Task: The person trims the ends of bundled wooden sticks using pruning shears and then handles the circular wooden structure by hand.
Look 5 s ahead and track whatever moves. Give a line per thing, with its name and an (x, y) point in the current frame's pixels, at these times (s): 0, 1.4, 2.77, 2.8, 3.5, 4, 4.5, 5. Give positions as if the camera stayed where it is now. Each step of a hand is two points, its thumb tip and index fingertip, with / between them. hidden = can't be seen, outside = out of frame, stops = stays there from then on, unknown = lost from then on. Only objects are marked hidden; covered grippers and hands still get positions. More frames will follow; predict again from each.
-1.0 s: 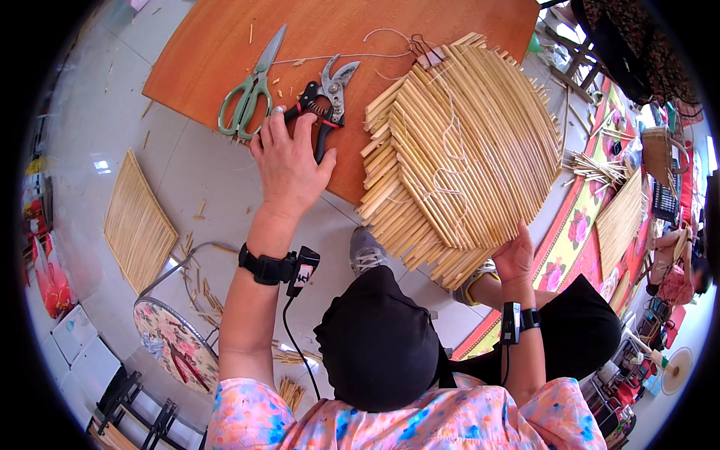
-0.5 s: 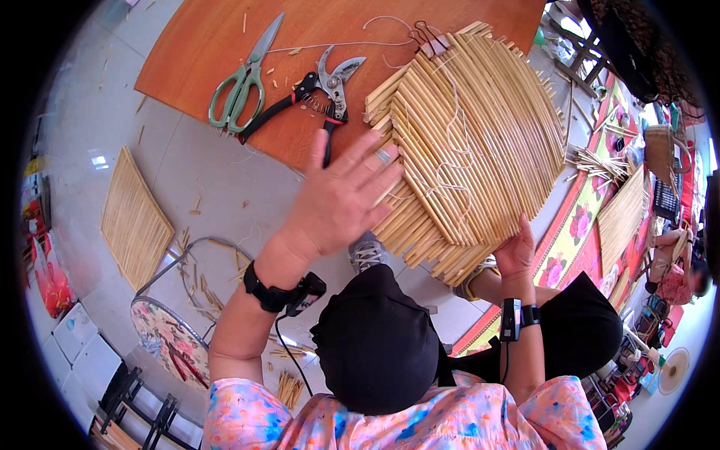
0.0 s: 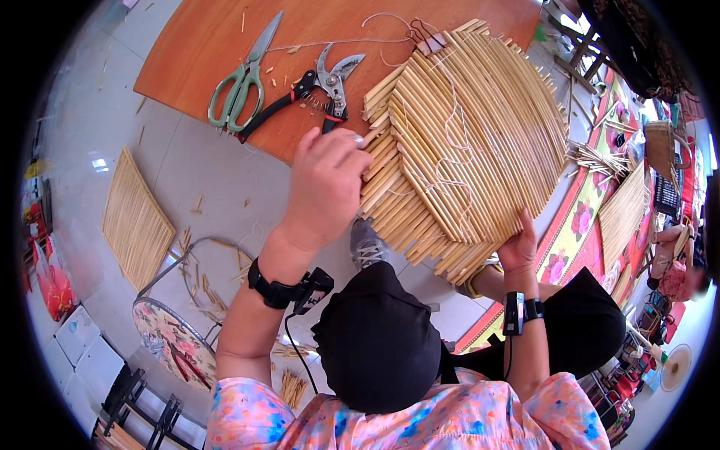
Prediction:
round panel of bound wooden sticks: (468, 146) hidden (451, 133) (451, 133) (449, 128) (458, 124) (444, 126) (445, 129)
right hand: (523, 208)/(509, 197) (657, 290)/(658, 222) (505, 187)/(488, 174) (504, 188)/(488, 174) (496, 193)/(481, 180) (492, 193)/(475, 176) (497, 191)/(485, 178) (500, 193)/(488, 180)

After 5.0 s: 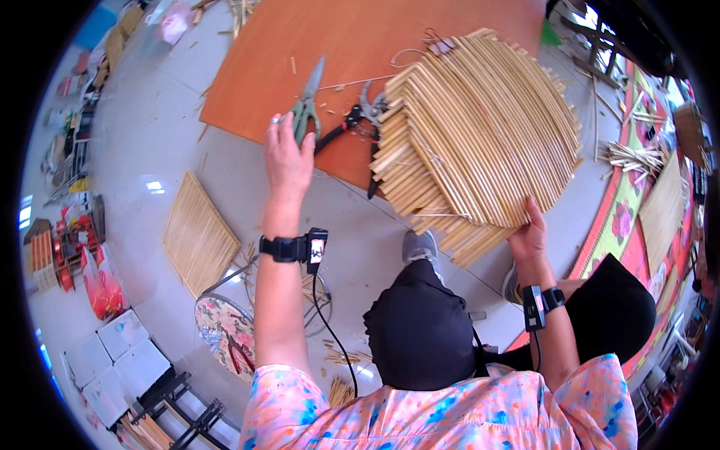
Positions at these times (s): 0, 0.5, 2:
round panel of bound wooden sticks: (477, 143) (473, 143) (471, 162)
green-handled scissors: (306, 101) (305, 103) (422, 241)
left hand: (309, 135)/(288, 114) (303, 134)/(286, 119) (364, 256)/(360, 241)
right hand: (531, 197)/(520, 186) (530, 197)/(515, 188) (519, 201)/(502, 191)

